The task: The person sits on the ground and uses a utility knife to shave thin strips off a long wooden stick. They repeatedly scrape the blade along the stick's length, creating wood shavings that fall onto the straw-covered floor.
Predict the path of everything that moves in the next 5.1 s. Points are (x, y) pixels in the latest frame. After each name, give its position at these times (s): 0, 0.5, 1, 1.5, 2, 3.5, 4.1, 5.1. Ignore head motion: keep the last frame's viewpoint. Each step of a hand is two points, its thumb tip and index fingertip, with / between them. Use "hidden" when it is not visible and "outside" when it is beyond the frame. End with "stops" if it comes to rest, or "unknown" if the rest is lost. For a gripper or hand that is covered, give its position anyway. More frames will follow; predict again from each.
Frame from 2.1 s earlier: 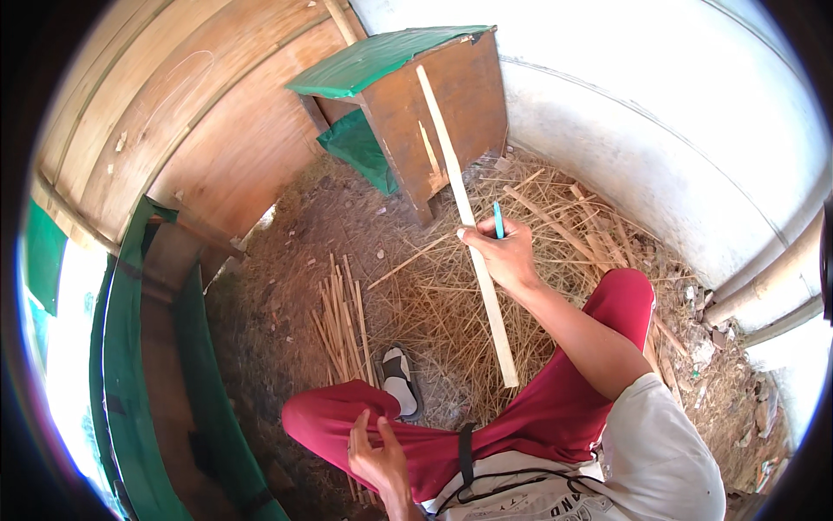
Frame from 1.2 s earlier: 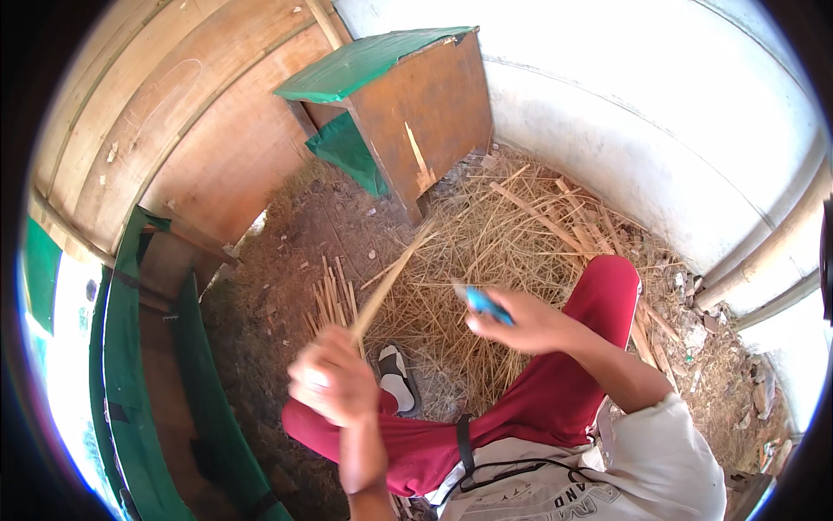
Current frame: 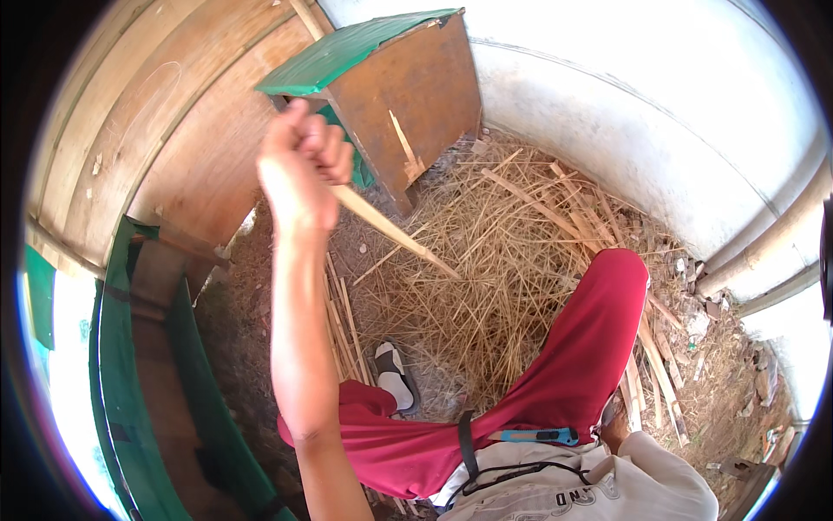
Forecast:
long bamboo stick: (380, 223) (383, 226) (375, 228) (393, 219) (388, 209) (362, 213) (366, 216) (375, 206)
long steel machete: hidden (615, 413) (665, 346) (446, 208) (425, 208) (410, 230) (432, 246) (421, 228)
left hand: (292, 102)/(292, 153) (315, 113)/(310, 159) (303, 117)/(299, 160) (311, 103)/(321, 134) (311, 101)/(331, 129) (289, 130)/(299, 164) (294, 130)/(302, 166) (284, 131)/(306, 151)
right hand: (604, 421)/(612, 420) (612, 421)/(616, 423) (663, 369)/(658, 385) (482, 250)/(493, 247) (453, 241)/(464, 241) (442, 270)/(449, 265) stops

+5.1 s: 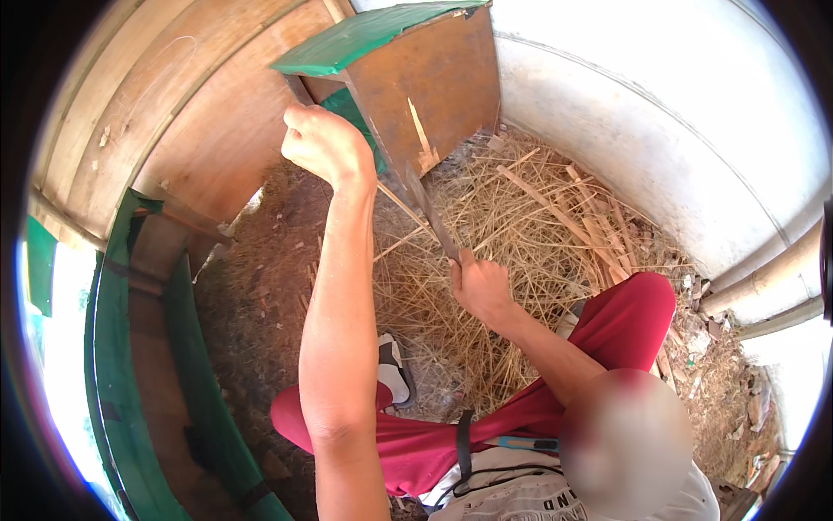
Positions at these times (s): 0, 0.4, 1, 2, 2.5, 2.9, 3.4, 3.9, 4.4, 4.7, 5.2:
long bamboo stick: (392, 197) (391, 200) (395, 181) (389, 193) (404, 187) (404, 190) (404, 185) (409, 196) (400, 196) (417, 199) (414, 191)
long steel machete: (435, 221) (429, 222) (432, 214) (447, 201) (423, 172) (453, 220) (443, 222) (460, 257) (444, 225) stops
left hand: (302, 110)/(323, 133) (305, 101)/(325, 126) (347, 79)/(344, 105) (321, 104)/(320, 136) (349, 96)/(342, 131) (357, 102)/(345, 138) (358, 96)/(347, 132) (370, 95)/(362, 130) (349, 108)/(337, 141) (364, 108)/(357, 143) (366, 98)/(356, 133)
right hand: (455, 264)/(464, 263) (452, 267)/(461, 267) (458, 261)/(466, 259) (466, 249)/(474, 250) (456, 248)/(464, 244) (476, 266)/(482, 260) (464, 267)/(472, 264) (476, 283)/(481, 279) (462, 267)/(472, 266) (466, 278)/(471, 271) (465, 279)/(474, 277)

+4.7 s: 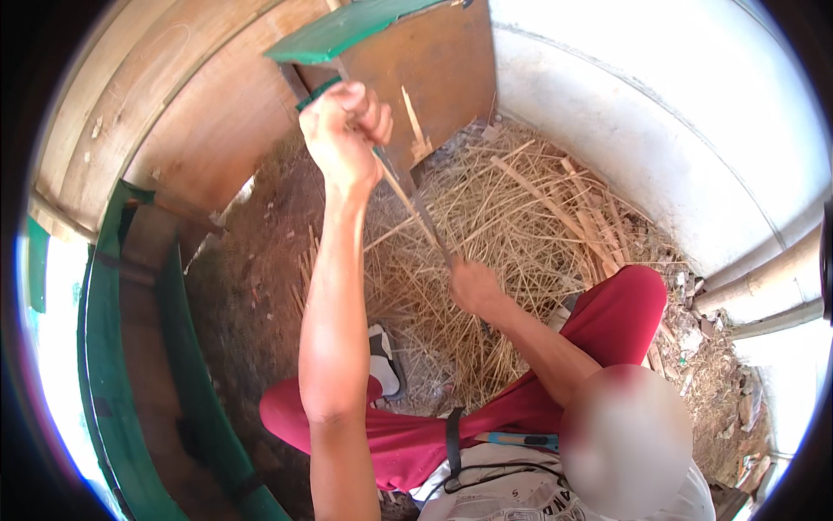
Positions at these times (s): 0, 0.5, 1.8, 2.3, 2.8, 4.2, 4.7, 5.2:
long bamboo stick: (400, 194) (396, 186) (357, 210) (341, 225) (353, 225) (359, 233) (351, 243) (368, 227)
long steel machete: (424, 216) (428, 219) (428, 232) (406, 243) (389, 230) (401, 228) (377, 238) (432, 261)
left hand: (345, 101)/(338, 138) (347, 91)/(337, 128) (269, 140)/(273, 171) (246, 167)/(251, 192) (259, 175)/(264, 200) (275, 195)/(275, 212) (261, 208)/(263, 225) (291, 184)/(286, 202)
right hand: (453, 274)/(458, 266) (452, 275)/(461, 272) (448, 270)/(454, 264) (424, 280)/(428, 271) (434, 293)/(437, 279) (428, 286)/(438, 278) (416, 295)/(425, 288) (451, 294)/(454, 283)

